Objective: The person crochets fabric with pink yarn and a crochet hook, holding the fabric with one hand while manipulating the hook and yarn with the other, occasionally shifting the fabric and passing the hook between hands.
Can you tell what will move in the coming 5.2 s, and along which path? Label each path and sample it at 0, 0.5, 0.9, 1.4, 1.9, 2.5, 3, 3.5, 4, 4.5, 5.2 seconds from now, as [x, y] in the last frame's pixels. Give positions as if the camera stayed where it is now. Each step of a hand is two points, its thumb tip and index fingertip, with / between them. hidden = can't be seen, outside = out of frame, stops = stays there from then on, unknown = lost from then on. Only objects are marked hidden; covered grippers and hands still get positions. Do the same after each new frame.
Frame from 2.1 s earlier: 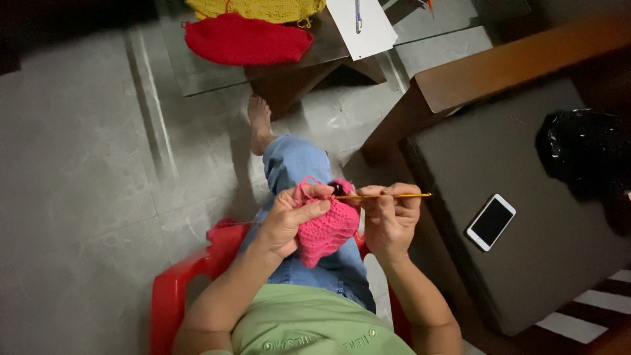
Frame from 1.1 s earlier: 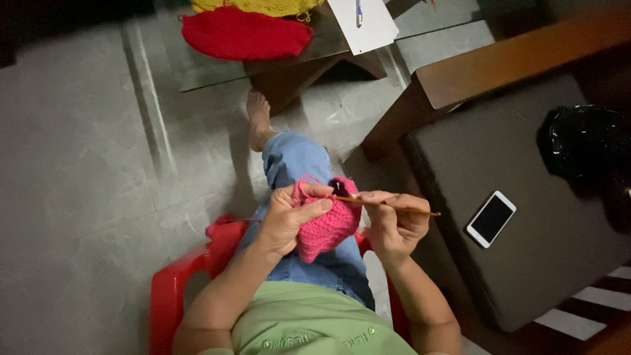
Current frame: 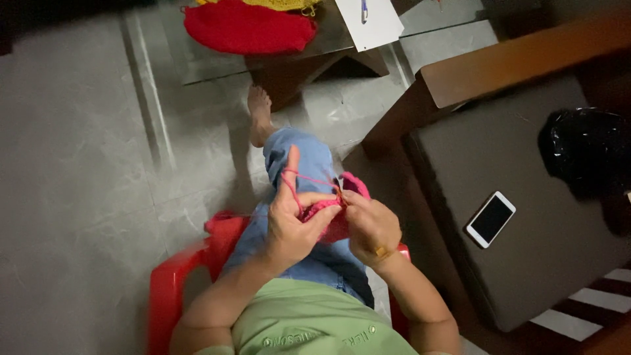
pink crocheted fabric with yarn: [333, 216] [331, 225] [333, 227] [331, 233] [334, 229] [333, 221] [340, 213] [340, 213] [342, 218] [346, 207] [337, 220]
gold crochet hook: [359, 217] [380, 208] [394, 205] [394, 202] [398, 208] [392, 194] [376, 196] [381, 196] [396, 192] [371, 245] [409, 207]
left hand: [337, 212]/[297, 150] [335, 219]/[306, 150] [336, 229]/[321, 155] [334, 228]/[341, 170] [338, 229]/[318, 150] [337, 210]/[317, 144] [347, 202]/[320, 139] [345, 202]/[331, 150] [338, 200]/[334, 161] [341, 195]/[337, 173] [337, 197]/[333, 156]
right hand: [351, 218]/[343, 210] [382, 206]/[380, 205] [397, 205]/[392, 203] [400, 203]/[395, 200] [402, 208]/[399, 206] [401, 192]/[397, 190] [372, 195]/[374, 195] [383, 195]/[384, 195] [403, 191]/[397, 192] [357, 227]/[356, 204] [410, 209]/[409, 204]

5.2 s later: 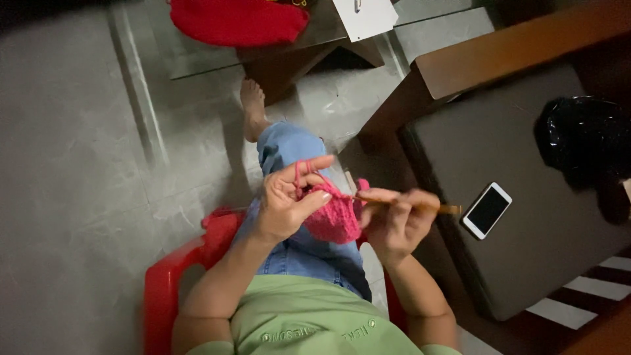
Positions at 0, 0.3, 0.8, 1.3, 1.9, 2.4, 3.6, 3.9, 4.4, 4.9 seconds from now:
pink crocheted fabric with yarn: [333, 218] [341, 227] [345, 217] [338, 217] [343, 220] [333, 216] [307, 245] [314, 209] [325, 200] [303, 211]
gold crochet hook: [405, 204] [373, 204] [370, 207] [401, 217] [376, 206] [400, 220] [391, 247] [376, 162] [382, 157] [372, 186]
left hand: [333, 194]/[328, 153] [350, 201]/[337, 153] [348, 193]/[349, 180] [338, 199]/[332, 153] [346, 194]/[330, 146] [339, 207]/[337, 155] [316, 241]/[336, 178] [328, 152]/[320, 111] [336, 158]/[323, 118] [318, 177]/[325, 145]
right hand: [406, 206]/[405, 201] [369, 203]/[374, 203] [367, 207]/[368, 194] [400, 217]/[393, 212] [365, 206]/[370, 202] [389, 219]/[390, 215] [387, 260]/[391, 254] [366, 161]/[375, 158] [378, 156]/[384, 155] [369, 189]/[378, 188]

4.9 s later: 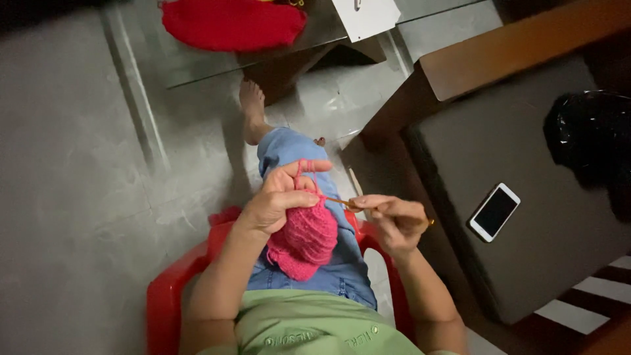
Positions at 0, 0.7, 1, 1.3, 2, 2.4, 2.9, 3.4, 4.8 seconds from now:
pink crocheted fabric with yarn: [305, 237] [313, 236] [300, 248] [315, 241] [330, 228] [332, 233] [330, 241] [327, 242] [323, 248]
gold crochet hook: [377, 210] [381, 189] [378, 207] [367, 198] [374, 190] [369, 194] [366, 216] [360, 204] [380, 198]
left hand: [319, 201]/[326, 165] [330, 206]/[331, 164] [313, 229]/[344, 197] [330, 214]/[339, 174] [310, 188]/[290, 149] [335, 205]/[268, 145] [339, 209]/[294, 150] [342, 226]/[299, 151] [339, 231]/[314, 154]
right hand: [373, 213]/[383, 212] [383, 189]/[392, 186] [375, 208]/[387, 201] [375, 195]/[378, 190] [378, 188]/[377, 188] [372, 190]/[372, 190] [346, 214]/[352, 207] [363, 204]/[364, 198] [378, 198]/[378, 195]

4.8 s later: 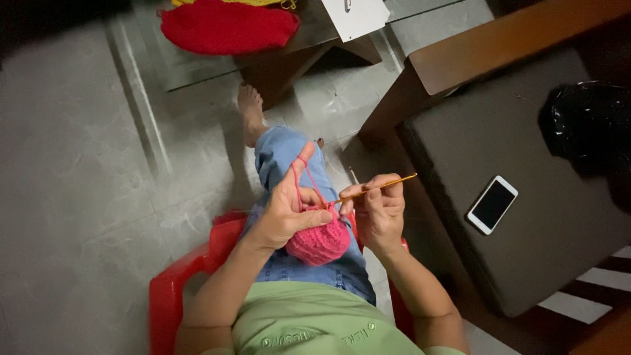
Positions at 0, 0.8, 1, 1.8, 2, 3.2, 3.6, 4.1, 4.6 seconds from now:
pink crocheted fabric with yarn: [319, 238] [314, 240] [318, 240] [326, 236] [327, 234] [321, 227] [323, 228] [319, 228] [325, 222]
gold crochet hook: [374, 188] [375, 187] [370, 189] [359, 203] [358, 196] [378, 188] [385, 195] [383, 198] [353, 231]
left hand: [334, 221]/[309, 148] [326, 225]/[321, 156] [331, 224]/[323, 157] [341, 216]/[319, 156] [343, 211]/[312, 147] [327, 206]/[315, 161] [327, 208]/[324, 168] [322, 207]/[321, 169] [320, 190]/[318, 167]
right hand: [371, 188]/[371, 185] [380, 184]/[378, 182] [373, 186]/[372, 184] [350, 204]/[361, 201] [352, 198]/[361, 195] [382, 185]/[379, 184] [383, 194]/[381, 195] [380, 196]/[377, 201] [338, 215]/[335, 214]

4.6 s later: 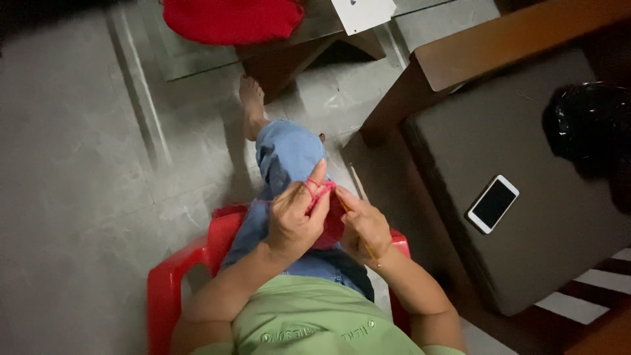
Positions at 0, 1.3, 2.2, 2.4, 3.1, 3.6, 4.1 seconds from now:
pink crocheted fabric with yarn: [329, 219] [322, 224] [349, 224] [322, 227] [323, 225] [322, 227] [318, 229]
gold crochet hook: [357, 229] [386, 219] [380, 179] [344, 189] [356, 202] [359, 204] [390, 204]
left hand: [325, 187]/[324, 163] [324, 192]/[315, 163] [291, 189]/[281, 201] [272, 175]/[272, 115] [327, 196]/[276, 131] [327, 208]/[296, 137] [321, 207]/[307, 146]
right hand: [342, 212]/[339, 211] [375, 219]/[376, 217] [383, 176]/[384, 173] [350, 183]/[350, 181] [345, 207]/[350, 203] [356, 206]/[358, 202] [388, 205]/[386, 201]

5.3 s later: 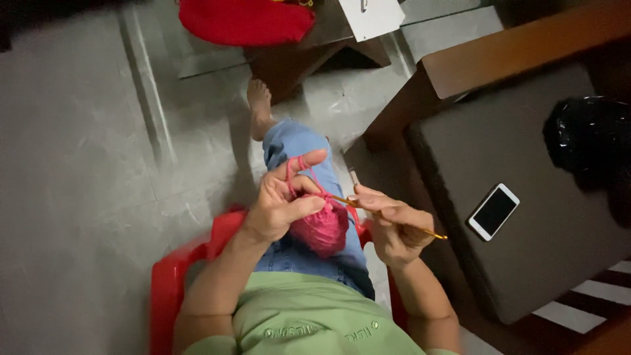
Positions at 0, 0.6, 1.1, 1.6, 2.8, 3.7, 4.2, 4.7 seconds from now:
pink crocheted fabric with yarn: [321, 227] [332, 227] [334, 225] [335, 229] [331, 223] [330, 228] [329, 228] [330, 233]
gold crochet hook: [387, 217] [373, 205] [368, 215] [374, 218] [375, 189] [374, 191] [379, 194] [352, 216]
left hand: [325, 206]/[322, 155] [345, 210]/[338, 163] [334, 199]/[316, 152] [340, 204]/[331, 153] [343, 203]/[342, 168] [302, 169]/[291, 184] [337, 201]/[301, 134] [340, 216]/[327, 153]
right hand: [383, 223]/[384, 217] [366, 208]/[373, 205] [356, 215]/[356, 212] [368, 220]/[364, 216] [370, 187]/[376, 189] [385, 184]/[382, 183] [386, 194]/[389, 190] [356, 230]/[354, 229]

